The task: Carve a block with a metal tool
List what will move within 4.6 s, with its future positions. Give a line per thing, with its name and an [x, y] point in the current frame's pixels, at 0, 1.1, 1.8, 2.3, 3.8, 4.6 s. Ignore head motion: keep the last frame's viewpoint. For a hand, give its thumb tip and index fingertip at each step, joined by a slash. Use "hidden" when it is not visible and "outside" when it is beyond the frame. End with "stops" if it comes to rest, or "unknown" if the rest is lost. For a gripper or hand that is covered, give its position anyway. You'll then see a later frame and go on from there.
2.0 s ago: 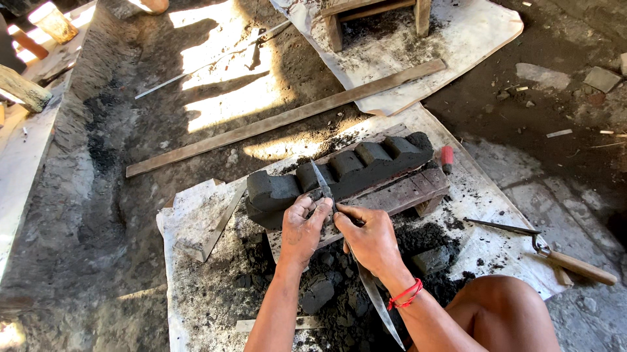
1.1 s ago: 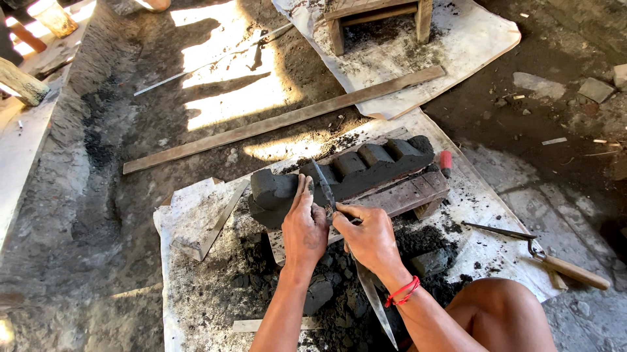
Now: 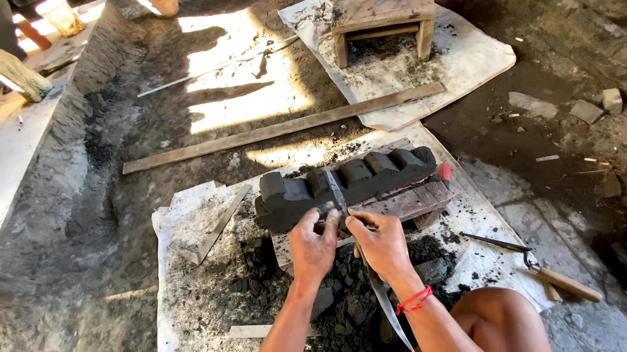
long double-ended metal carving blade: [364, 258] [368, 257] [354, 263] [347, 263] [385, 272] [358, 256]
left hand: [336, 212]/[333, 215] [314, 215]/[308, 183] [332, 211]/[343, 222] [326, 212]/[334, 212] [335, 210]/[339, 226] [340, 204]/[345, 202]
right hand: [352, 222]/[349, 215] [343, 216]/[346, 211] [336, 226]/[337, 219] [321, 221]/[331, 213] [383, 276]/[377, 262] [347, 219]/[335, 222]

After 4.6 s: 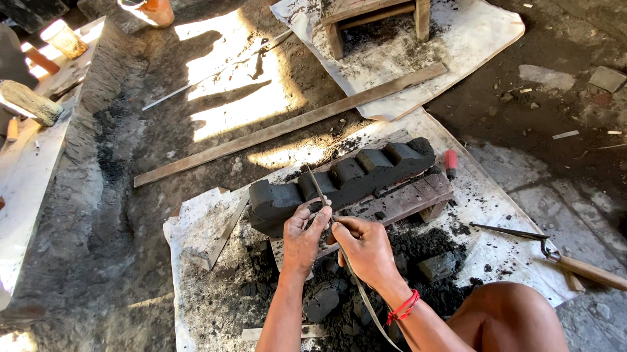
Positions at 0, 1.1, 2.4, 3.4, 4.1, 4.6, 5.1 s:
long double-ended metal carving blade: [348, 262] [355, 270] [358, 272] [378, 282] [357, 268] [357, 269] [364, 271]
left hand: [327, 209]/[334, 206] [330, 210]/[337, 203] [334, 207]/[338, 225] [357, 222]/[360, 236] [336, 204]/[330, 207] stops
right hand: [335, 225]/[323, 228] [333, 228]/[337, 222] [341, 225]/[337, 220] [368, 275]/[365, 264] [345, 227]/[338, 222] [341, 227]/[341, 220] [343, 237]/[344, 231]

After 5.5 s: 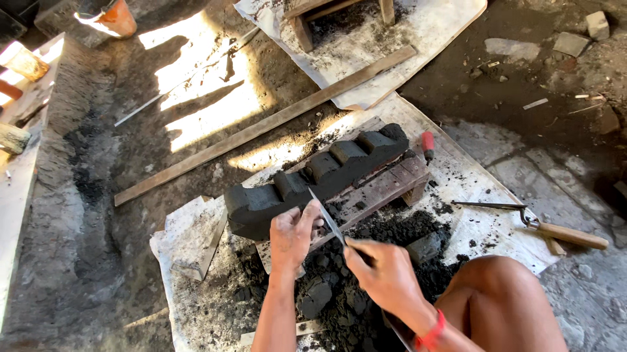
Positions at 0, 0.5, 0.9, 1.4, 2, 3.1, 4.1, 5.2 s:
long double-ended metal carving blade: [361, 266] [337, 259] [336, 261] [353, 270] [337, 255] [346, 256] [351, 250] [368, 245]
left hand: [315, 202]/[322, 211] [304, 208]/[308, 218] [306, 212]/[311, 222] [323, 207]/[330, 219] [306, 209]/[312, 219] [317, 209]/[321, 220] [318, 203]/[321, 210] [338, 195]/[343, 200]
right hand: [345, 252]/[344, 244] [321, 224]/[311, 220] [320, 223]/[319, 215] [336, 252]/[333, 241] [322, 218]/[318, 213] [320, 230]/[323, 226] [323, 214]/[326, 210] [348, 214]/[343, 205]

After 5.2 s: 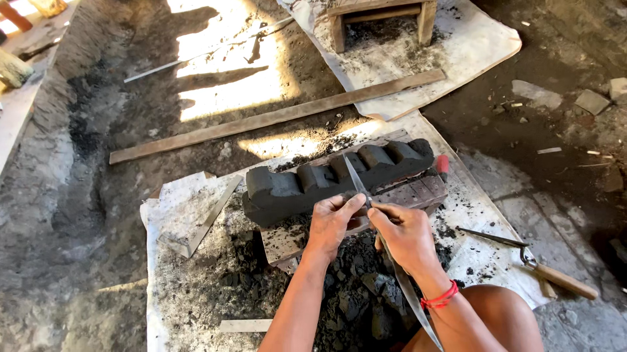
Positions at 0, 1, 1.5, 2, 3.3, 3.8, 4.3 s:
long double-ended metal carving blade: [390, 252] [374, 246] [373, 262] [357, 261] [368, 257] [373, 258] [428, 298]
left hand: [368, 197]/[369, 203] [352, 193]/[355, 208] [346, 201]/[358, 207] [341, 207]/[347, 204] [350, 197]/[356, 210] [350, 198]/[354, 209] [360, 217]/[366, 229]
right hand: [375, 217]/[370, 208] [350, 210]/[350, 205] [354, 234]/[358, 223] [345, 224]/[336, 228] [351, 218]/[352, 215] [360, 217]/[356, 215] [419, 296]/[412, 282]

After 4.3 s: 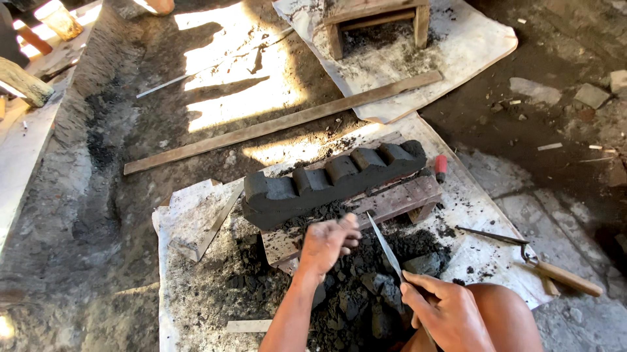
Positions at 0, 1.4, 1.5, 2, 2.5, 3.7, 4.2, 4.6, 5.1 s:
long double-ended metal carving blade: [412, 293] [430, 257] [437, 251] [426, 235] [424, 229] [415, 240] [415, 257] [391, 252] [383, 248]
left hand: [347, 217]/[355, 228] [379, 186]/[368, 192] [376, 163]/[365, 158] [369, 172]/[360, 154] [370, 168]/[360, 161] [381, 195]/[382, 206] [375, 191]/[378, 203] [369, 199]/[378, 210] [367, 196]/[369, 198]
right hand: [403, 290]/[399, 278] [410, 240]/[407, 238] [421, 222]/[416, 218] [412, 199]/[403, 193] [392, 184]/[391, 178] [388, 197]/[387, 194] [389, 223]/[388, 214] [379, 222]/[367, 226] [371, 207]/[359, 207]

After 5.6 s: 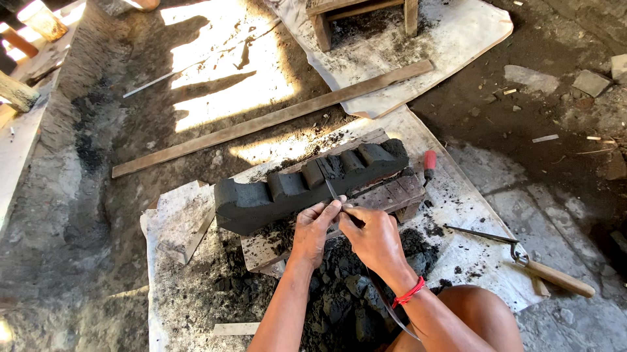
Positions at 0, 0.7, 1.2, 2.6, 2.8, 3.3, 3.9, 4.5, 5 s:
long double-ended metal carving blade: [362, 254] [371, 251] [370, 246] [422, 255] [427, 256] [408, 251] [401, 239] [398, 237] [422, 258]
left hand: [342, 198]/[342, 216] [346, 201]/[345, 210] [340, 176]/[334, 150] [340, 174]/[336, 148] [352, 185]/[344, 167] [373, 200]/[376, 202] [354, 196]/[349, 157] [354, 202]/[354, 159] [363, 209]/[357, 204]
right hand: [341, 213]/[341, 209] [344, 217]/[350, 207] [351, 211]/[352, 204] [408, 230]/[404, 222] [412, 233]/[406, 226] [384, 217]/[387, 209] [382, 203]/[379, 195] [372, 190]/[372, 186] [396, 235]/[393, 224]

